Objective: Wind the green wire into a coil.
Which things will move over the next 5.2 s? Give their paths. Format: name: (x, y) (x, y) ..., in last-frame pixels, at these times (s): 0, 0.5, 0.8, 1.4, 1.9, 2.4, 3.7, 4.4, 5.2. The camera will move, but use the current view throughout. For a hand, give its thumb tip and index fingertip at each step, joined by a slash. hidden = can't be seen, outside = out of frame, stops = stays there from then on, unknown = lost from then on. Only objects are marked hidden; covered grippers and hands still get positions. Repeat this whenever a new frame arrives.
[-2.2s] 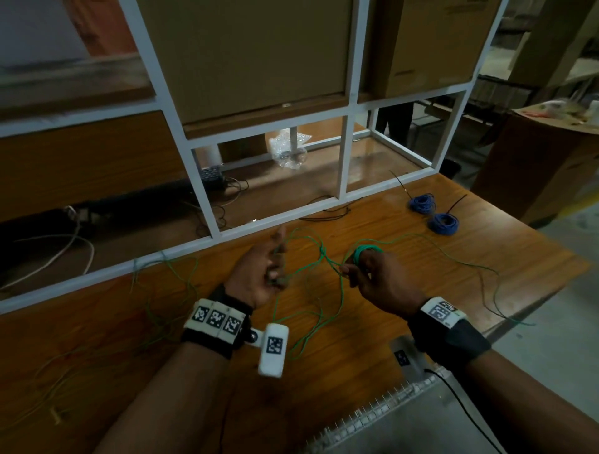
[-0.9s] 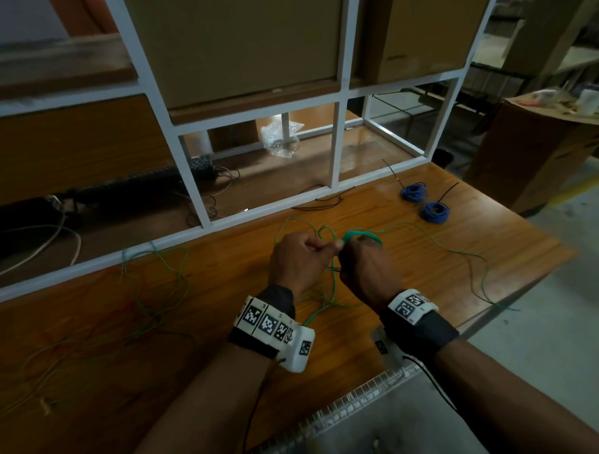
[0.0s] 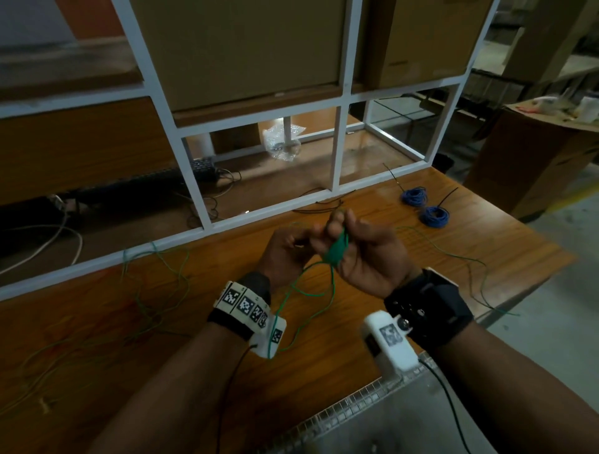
green wire: (335, 253) (332, 263) (330, 288) (333, 236) (323, 285) (330, 273) (307, 291) (351, 202) (346, 197)
left hand: (333, 242)/(336, 236) (321, 293)/(332, 266) (318, 282)/(333, 255) (333, 295)/(325, 293) (286, 284)/(282, 280) (298, 260)/(309, 251) (274, 223)/(277, 228) (305, 270)/(306, 273) (298, 247)/(296, 260)
right hand: (338, 216)/(327, 223) (344, 256)/(336, 257) (338, 307)/(338, 320) (319, 234)/(309, 249) (337, 292)/(339, 305) (330, 253)/(313, 264) (296, 300)/(304, 322) (324, 229)/(333, 215) (364, 173)/(345, 165)

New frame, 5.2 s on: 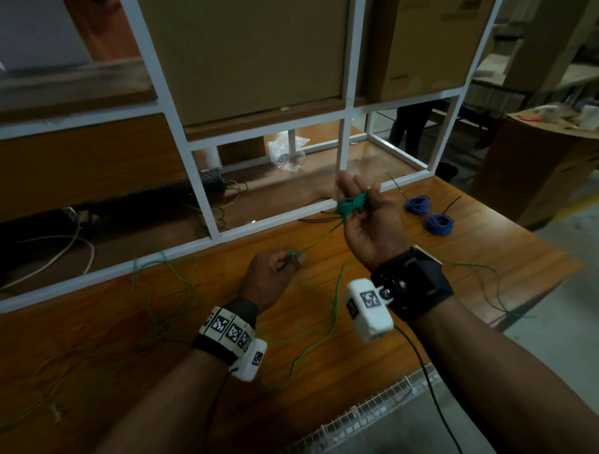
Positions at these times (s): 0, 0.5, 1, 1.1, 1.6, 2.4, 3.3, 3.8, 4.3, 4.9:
green wire: (351, 206) (326, 234) (311, 275) (323, 238) (357, 212) (323, 242) (331, 286) (350, 188) (335, 232) (331, 227)
left hand: (304, 255)/(303, 267) (282, 242)/(283, 261) (302, 247)/(305, 252) (301, 253)/(309, 259) (293, 274)/(286, 290) (307, 258)/(306, 246) (289, 290)/(285, 274) (298, 292)/(305, 296) (286, 276)/(287, 282) (298, 241)/(309, 243)
right hand: (367, 183)/(349, 175) (313, 242)/(321, 258) (305, 247)/(294, 269) (331, 206)/(313, 217) (345, 219)/(348, 233) (327, 215)/(298, 227) (316, 280)/(327, 299) (369, 169)/(347, 162) (307, 261)/(323, 245) (338, 204)/(310, 208)

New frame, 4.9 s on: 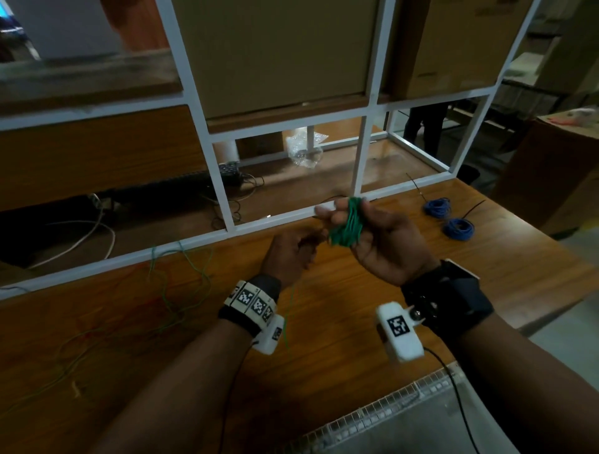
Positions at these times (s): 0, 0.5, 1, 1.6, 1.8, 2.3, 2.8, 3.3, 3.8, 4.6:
green wire: (349, 226) (359, 258) (351, 291) (365, 285) (351, 323) (395, 219) (362, 300) (406, 209) (364, 290) (360, 279)
left hand: (314, 238)/(325, 240) (339, 266)/(330, 270) (338, 254)/(338, 252) (331, 277)/(329, 281) (334, 267)/(333, 268) (352, 293)/(355, 297) (343, 265)/(345, 264) (353, 277)/(353, 282) (331, 234)/(331, 235) (333, 267)/(333, 264)
right hand: (359, 203)/(330, 206) (349, 290)/(348, 278) (351, 289)/(333, 298) (350, 293)/(360, 310) (344, 330)/(340, 345) (378, 225)/(367, 235) (358, 304)/(343, 316) (385, 212)/(376, 219) (360, 295)/(345, 305) (345, 282)/(351, 303)

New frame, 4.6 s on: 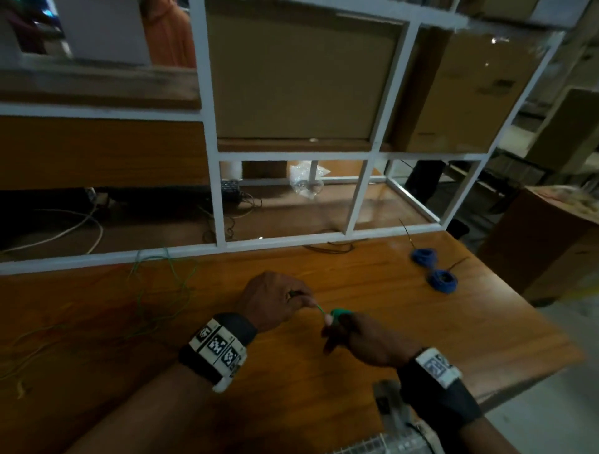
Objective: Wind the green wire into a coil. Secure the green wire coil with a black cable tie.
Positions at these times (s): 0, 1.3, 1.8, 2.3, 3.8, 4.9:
green wire: (340, 315) (316, 361) (352, 287) (321, 350) (336, 330) (350, 331)
left hand: (315, 299)/(315, 296) (307, 310)/(307, 313) (322, 329)/(318, 344) (312, 346)/(329, 317) (326, 301)/(333, 298) (358, 299)/(359, 295)
right hand: (324, 316)/(327, 338) (307, 348)/(292, 366) (340, 283)/(322, 298) (341, 289)/(303, 361) (362, 278)/(347, 307) (358, 319)/(351, 311)

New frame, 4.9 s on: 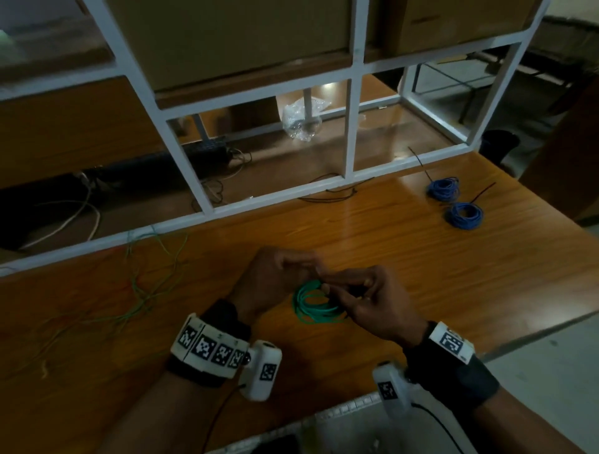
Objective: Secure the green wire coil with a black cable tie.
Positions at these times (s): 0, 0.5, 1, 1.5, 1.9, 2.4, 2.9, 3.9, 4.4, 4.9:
green wire: (316, 301) (304, 256) (317, 214) (299, 207) (286, 199) (279, 198) (294, 206) (359, 216) (362, 225) (353, 221)
black cable tie: (325, 175) (325, 175) (325, 175) (325, 175) (323, 183) (320, 195) (316, 211) (356, 223) (359, 230) (362, 234)
left hand: (321, 265)/(326, 259) (301, 244)/(305, 241) (311, 211)/(305, 207) (294, 204)/(287, 202) (281, 196)/(277, 193) (271, 193)/(267, 193) (286, 202)/(279, 200) (356, 217)/(325, 205) (362, 224)/(352, 222) (352, 220)/(344, 216)
right hand: (328, 286)/(320, 278) (310, 239)/(305, 233) (350, 178)/(350, 188) (331, 195)/(335, 196) (316, 171)/(312, 172) (308, 173)/(310, 174) (320, 207)/(322, 214) (366, 221)/(363, 227) (369, 226)/(366, 235) (411, 232)/(404, 237)

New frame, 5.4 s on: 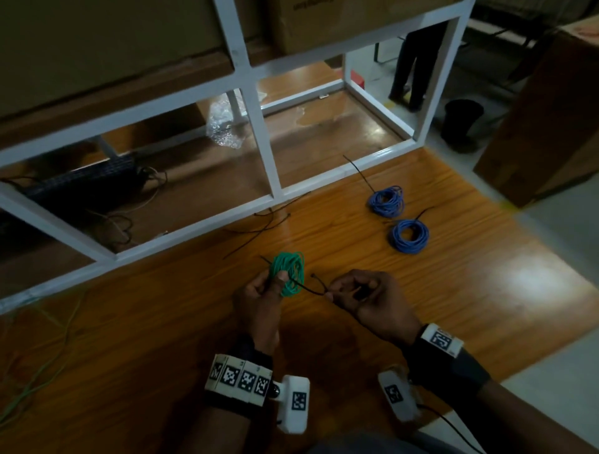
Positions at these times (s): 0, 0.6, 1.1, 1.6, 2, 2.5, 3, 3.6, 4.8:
green wire: (287, 272) (304, 284) (305, 285) (310, 289) (314, 285) (314, 282) (314, 276) (325, 296) (324, 332)
black cable tie: (304, 286) (313, 298) (311, 306) (320, 303) (324, 302) (323, 301) (321, 298) (330, 272) (340, 287)
left hand: (285, 274)/(278, 266) (306, 284)/(302, 272) (306, 291)/(306, 274) (311, 296)/(311, 280) (311, 296)/(312, 277) (312, 291)/(312, 274) (309, 293)/(313, 265) (321, 301)/(325, 279) (325, 308)/(329, 310)
right hand: (331, 292)/(334, 293) (327, 284)/(315, 276) (319, 292)/(315, 291) (324, 279)/(318, 272) (328, 276)/(320, 270) (330, 278)/(322, 275) (322, 286)/(317, 280) (344, 243)/(342, 250) (369, 247)/(363, 239)

